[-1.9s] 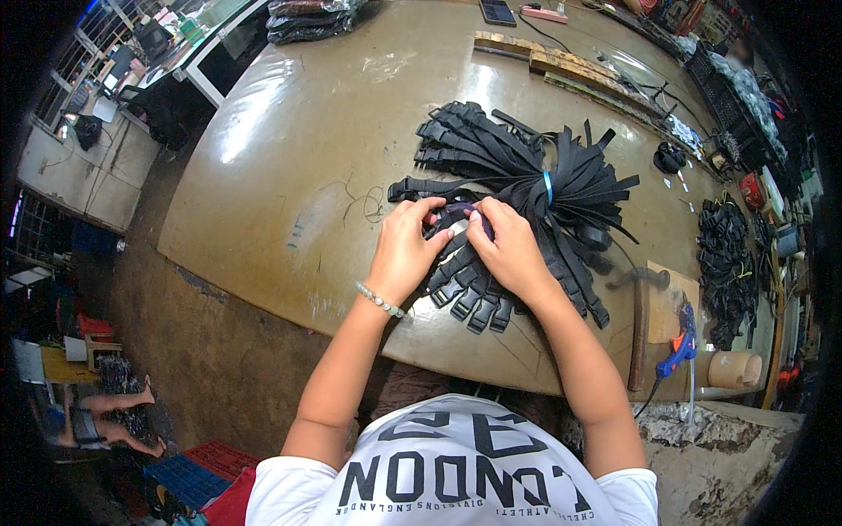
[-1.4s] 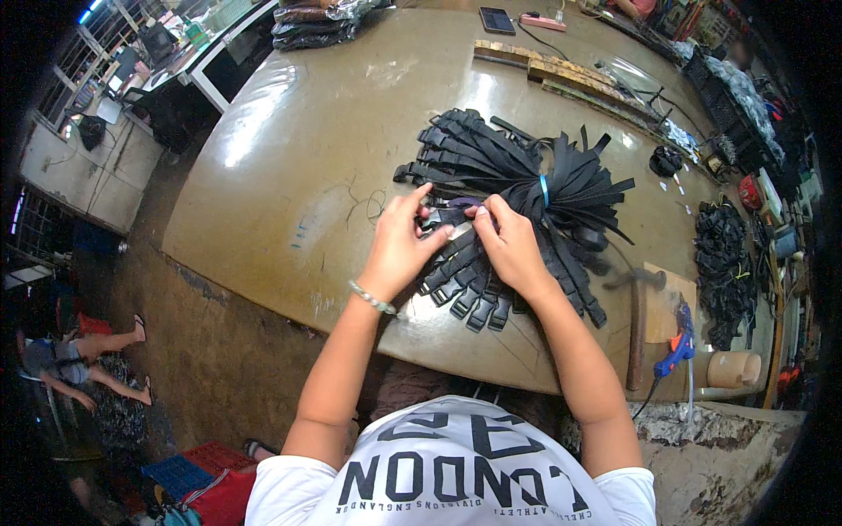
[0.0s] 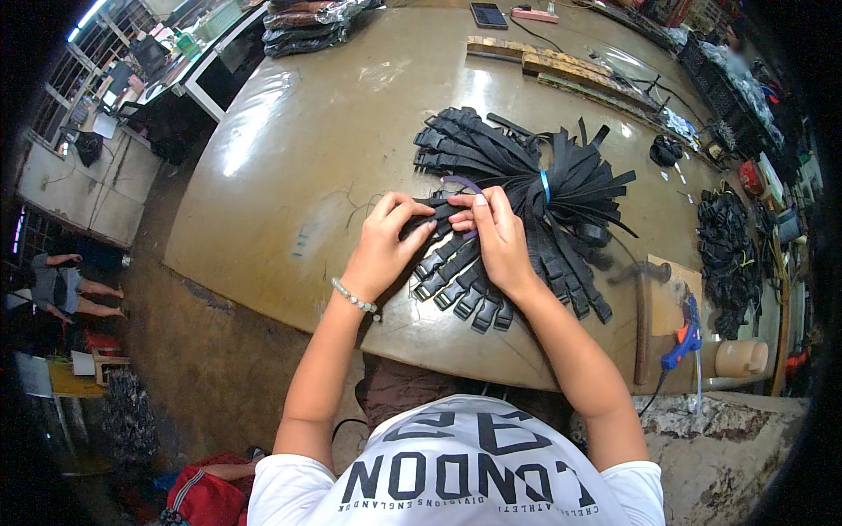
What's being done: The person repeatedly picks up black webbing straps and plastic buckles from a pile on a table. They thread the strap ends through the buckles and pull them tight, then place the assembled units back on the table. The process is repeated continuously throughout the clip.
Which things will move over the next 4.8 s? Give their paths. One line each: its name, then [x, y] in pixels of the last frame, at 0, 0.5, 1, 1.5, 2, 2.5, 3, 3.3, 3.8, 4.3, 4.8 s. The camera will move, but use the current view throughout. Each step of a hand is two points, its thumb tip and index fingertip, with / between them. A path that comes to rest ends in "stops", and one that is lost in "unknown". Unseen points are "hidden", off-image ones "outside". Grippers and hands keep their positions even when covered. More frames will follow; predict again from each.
purple thread snips: [464, 183] [453, 204] [451, 212] [451, 211] [662, 260] [476, 220] [476, 239] [474, 244] [474, 213] [467, 206] [462, 219]
left hand: [428, 227]/[424, 211] [418, 212]/[410, 214] [417, 212]/[406, 213] [414, 211]/[405, 211] [373, 262]/[355, 276] [449, 263]/[434, 253] [448, 268]/[431, 262] [447, 269]/[431, 263] [439, 229]/[438, 217] [438, 228]/[427, 226] [425, 220]/[417, 219]
right hand: [477, 195]/[465, 203] [460, 213]/[454, 212] [454, 223]/[453, 208] [451, 222]/[449, 208] [665, 256]/[668, 261] [473, 224]/[473, 222] [482, 244]/[477, 236] [480, 246]/[479, 237] [493, 225]/[485, 228] [477, 214]/[468, 209] [469, 224]/[471, 220]

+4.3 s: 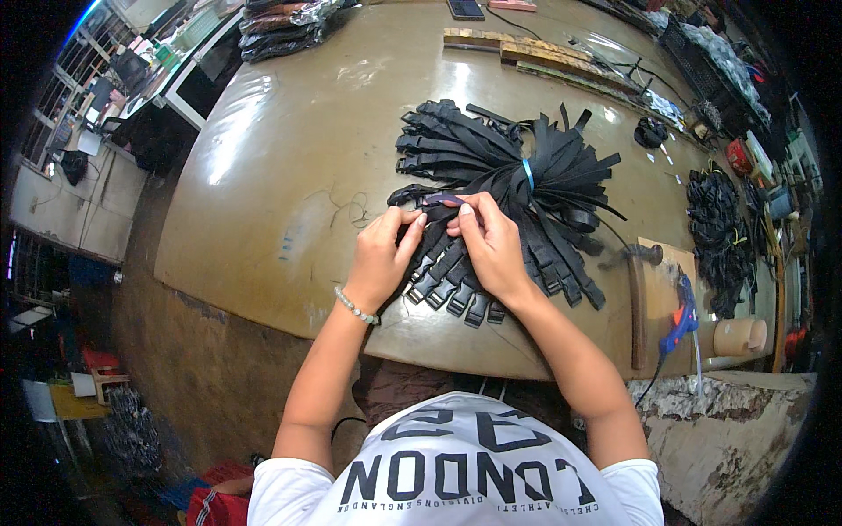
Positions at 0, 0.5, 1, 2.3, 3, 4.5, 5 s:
purple thread snips: [450, 199] [446, 212] [454, 200] [468, 239] [490, 202] [468, 155] [466, 197]
left hand: [422, 223]/[411, 221] [409, 215]/[400, 215] [346, 206]/[334, 204] [440, 264]/[433, 258] [435, 197]/[428, 188] [400, 202]/[383, 175] [413, 239]/[414, 228]
right hand: [460, 207]/[451, 202] [453, 217]/[455, 212] [468, 207]/[457, 209] [468, 241]/[471, 235] [500, 211]/[500, 218] [483, 162]/[472, 171] [466, 202]/[472, 204]

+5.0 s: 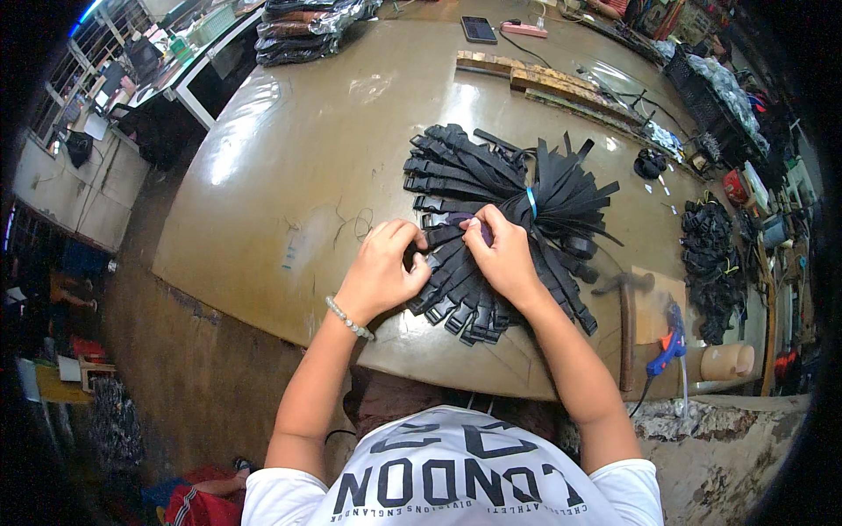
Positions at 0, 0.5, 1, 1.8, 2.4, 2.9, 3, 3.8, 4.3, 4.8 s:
purple thread snips: [468, 220] [472, 203] [467, 222] [484, 190] [505, 180] [486, 193] [487, 198] [492, 187] [486, 207] [490, 218]
left hand: [416, 257]/[417, 247] [449, 218]/[434, 221] [440, 212]/[432, 215] [450, 227]/[446, 204] [470, 193]/[458, 190] [450, 186]/[442, 185] [449, 188]/[439, 187] [357, 163]/[346, 172] [458, 229]/[440, 220] [458, 246]/[452, 235]
right hand: [468, 224]/[474, 226] [481, 209]/[484, 216] [464, 225]/[470, 227] [493, 202]/[486, 213] [530, 195]/[516, 189] [500, 198]/[492, 207] [493, 202]/[488, 211] [505, 197]/[497, 205] [492, 214]/[492, 214] [493, 222]/[493, 216]

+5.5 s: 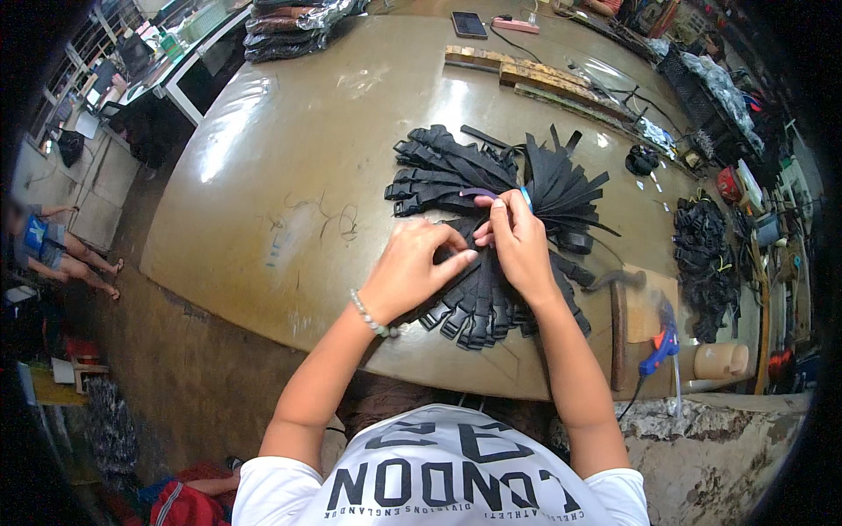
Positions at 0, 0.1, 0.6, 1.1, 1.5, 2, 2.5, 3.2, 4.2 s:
bundle of black buckle straps: [499, 226] [499, 226] [505, 238] [508, 246] stops
purple thread snips: [479, 192] [475, 194] [483, 214] [493, 229] [472, 243] [463, 255] [479, 242] [468, 232] [469, 257]
left hand: [459, 251]/[456, 244] [436, 226]/[434, 219] [457, 284]/[456, 267] [428, 261]/[425, 252] [436, 268]/[437, 241] [435, 272]/[436, 240] [459, 267]/[450, 280] [453, 262]/[444, 262] [433, 246]/[429, 250]
right hand: [488, 206]/[486, 211] [489, 202]/[489, 210] [500, 226]/[498, 231] [509, 243]/[501, 252] [480, 250]/[479, 253] [467, 262]/[472, 256] [497, 249]/[484, 246] [486, 239]/[476, 252] [469, 264]/[470, 260]

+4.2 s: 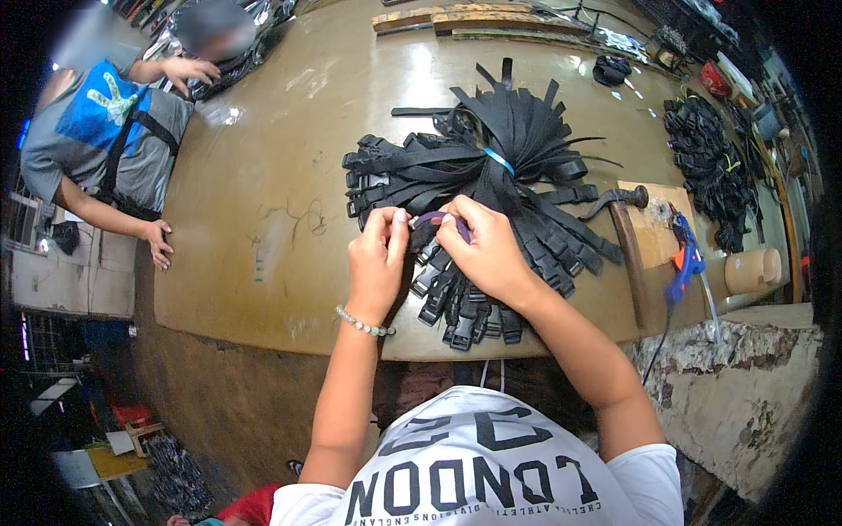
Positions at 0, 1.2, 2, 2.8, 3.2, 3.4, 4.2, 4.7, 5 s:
purple thread snips: [441, 217] [434, 197] [437, 200] [444, 193] [442, 216] [445, 213] [442, 190] [446, 181] [451, 203]
right hand: [442, 225]/[443, 220] [450, 198]/[451, 213] [460, 203]/[459, 216] [463, 197]/[469, 203] [448, 220]/[458, 219] [449, 217]/[459, 219] [459, 196]/[460, 201] [462, 190]/[463, 201] [457, 207]/[470, 212]

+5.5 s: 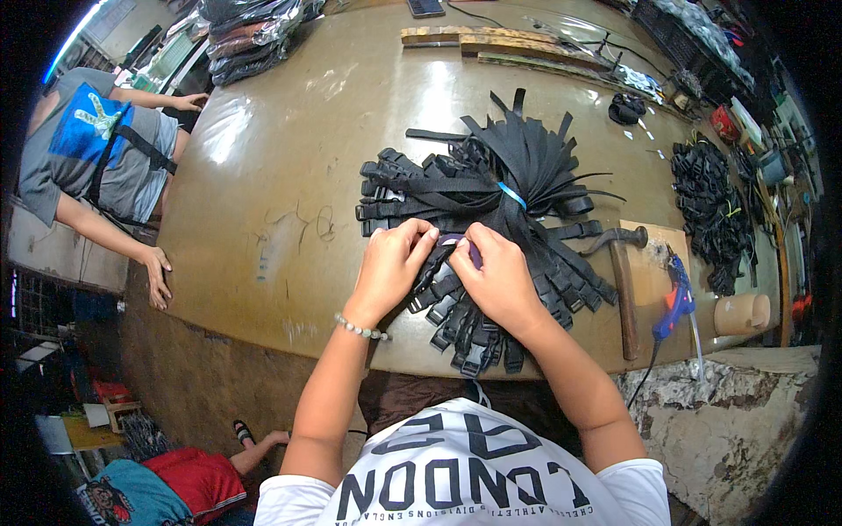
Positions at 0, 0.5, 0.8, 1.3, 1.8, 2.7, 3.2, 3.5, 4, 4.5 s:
purple thread snips: [457, 238] [459, 230] [463, 214] [448, 230] [452, 215] [453, 227] [457, 237] [453, 239] [460, 217] [451, 197]
left hand: [436, 234]/[426, 235] [432, 232]/[423, 231] [425, 244]/[419, 236] [419, 243]/[413, 237] [426, 257]/[420, 251] [430, 258]/[425, 251] [424, 254]/[415, 252] [421, 254]/[411, 251] [571, 336]/[591, 311] [409, 251]/[401, 235]
right hand: [460, 245]/[470, 246] [468, 236]/[473, 248] [475, 222]/[474, 231] [458, 242]/[458, 233] [468, 224]/[467, 235] [466, 231]/[464, 234] [461, 242]/[460, 236] [462, 241]/[462, 236] [473, 219]/[473, 232] [470, 207]/[467, 213]

